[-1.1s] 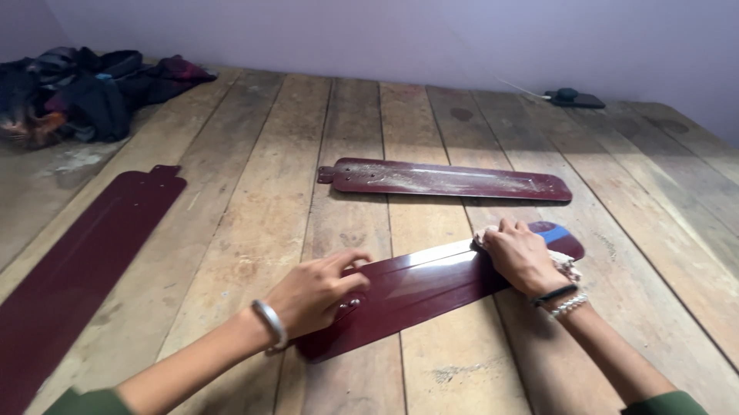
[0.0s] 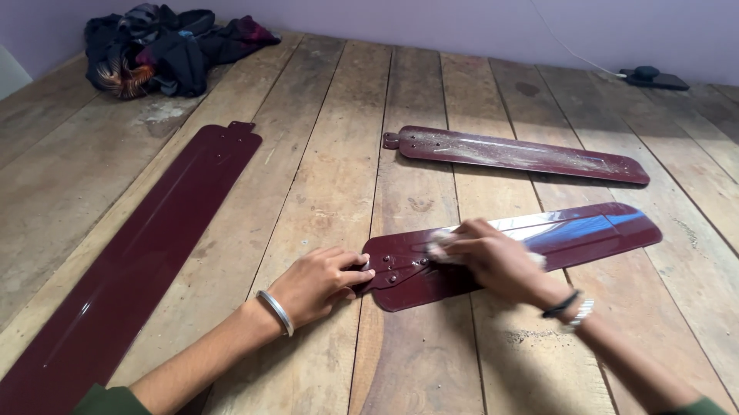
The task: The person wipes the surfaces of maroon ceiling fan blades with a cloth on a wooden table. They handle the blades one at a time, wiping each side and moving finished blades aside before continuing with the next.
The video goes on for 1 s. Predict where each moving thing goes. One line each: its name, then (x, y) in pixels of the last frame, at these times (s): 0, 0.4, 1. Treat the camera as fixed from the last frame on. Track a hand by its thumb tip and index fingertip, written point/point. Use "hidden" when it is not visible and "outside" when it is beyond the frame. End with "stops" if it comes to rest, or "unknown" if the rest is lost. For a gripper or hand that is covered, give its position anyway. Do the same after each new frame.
white wiping cloth: (471, 249) (459, 239) (440, 244)
left hand: (351, 295)/(372, 274) (358, 297)/(375, 275) (356, 299)/(361, 252)
right hand: (465, 259)/(442, 247) (451, 244)/(428, 227) (436, 250)/(405, 237)

